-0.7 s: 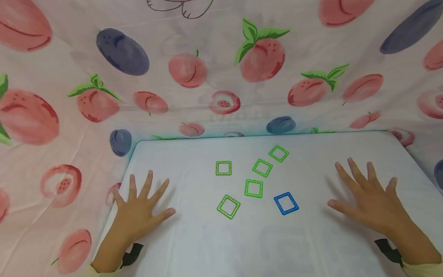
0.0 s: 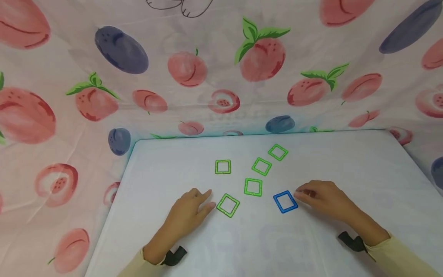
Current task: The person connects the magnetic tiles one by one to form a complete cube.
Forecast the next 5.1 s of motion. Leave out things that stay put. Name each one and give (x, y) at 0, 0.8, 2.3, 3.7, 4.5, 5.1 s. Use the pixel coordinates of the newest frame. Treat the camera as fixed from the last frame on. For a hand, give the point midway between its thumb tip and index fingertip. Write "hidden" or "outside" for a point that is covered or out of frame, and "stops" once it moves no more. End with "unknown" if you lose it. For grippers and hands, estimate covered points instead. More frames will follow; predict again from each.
blue square magnetic tile: (285, 202) (284, 202) (259, 206) (243, 200) stops
green square magnetic tile: (228, 205) (237, 211) (250, 214) (244, 214) (246, 213) (249, 212)
green square magnetic tile: (253, 187) (253, 187) (253, 187) (253, 187) (254, 187) (254, 199)
left hand: (214, 198) (238, 206) (250, 208) (241, 199) (239, 207) (240, 209)
right hand: (295, 194) (292, 202) (261, 208) (249, 198) (259, 196) (260, 200)

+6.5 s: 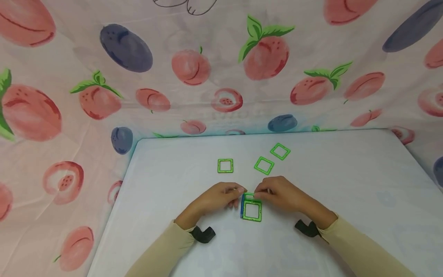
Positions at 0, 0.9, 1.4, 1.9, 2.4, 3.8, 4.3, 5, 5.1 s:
blue square magnetic tile: (242, 205) (241, 208) (243, 205) (243, 204) (244, 205) (251, 213) (253, 214) (256, 214) (257, 215)
green square magnetic tile: (264, 165) (263, 165) (266, 173) (258, 192) stops
green square magnetic tile: (280, 151) (280, 151) (280, 151) (280, 151) (280, 151) (278, 151) (276, 163) (277, 197) (274, 200)
right hand: (256, 197) (264, 172) (267, 182) (263, 193) (261, 194) (274, 159) (278, 171) (278, 199) (275, 202)

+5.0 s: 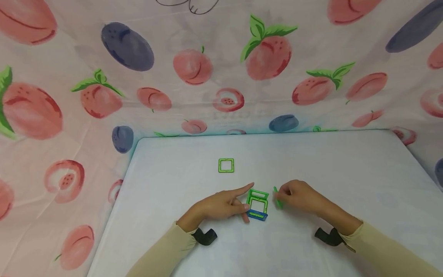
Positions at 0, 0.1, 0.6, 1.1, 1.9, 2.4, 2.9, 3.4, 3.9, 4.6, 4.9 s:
green square magnetic tile: (278, 198) (275, 200) (270, 206) (271, 206) (271, 207) (271, 207) (270, 206) (271, 206) (271, 208) stops
green square magnetic tile: (226, 165) (226, 165) (226, 165) (226, 165) (226, 165) (226, 165) (240, 164) (261, 175) (261, 204) stops
left hand: (253, 196) (253, 197) (254, 198) (252, 199) (255, 201) (254, 207) (254, 206) (254, 200) (255, 200) (255, 209) (254, 212)
right hand: (278, 199) (276, 202) (271, 208) (268, 198) (265, 199) (248, 172) (245, 172) (262, 186) (265, 215) (269, 205) (268, 208)

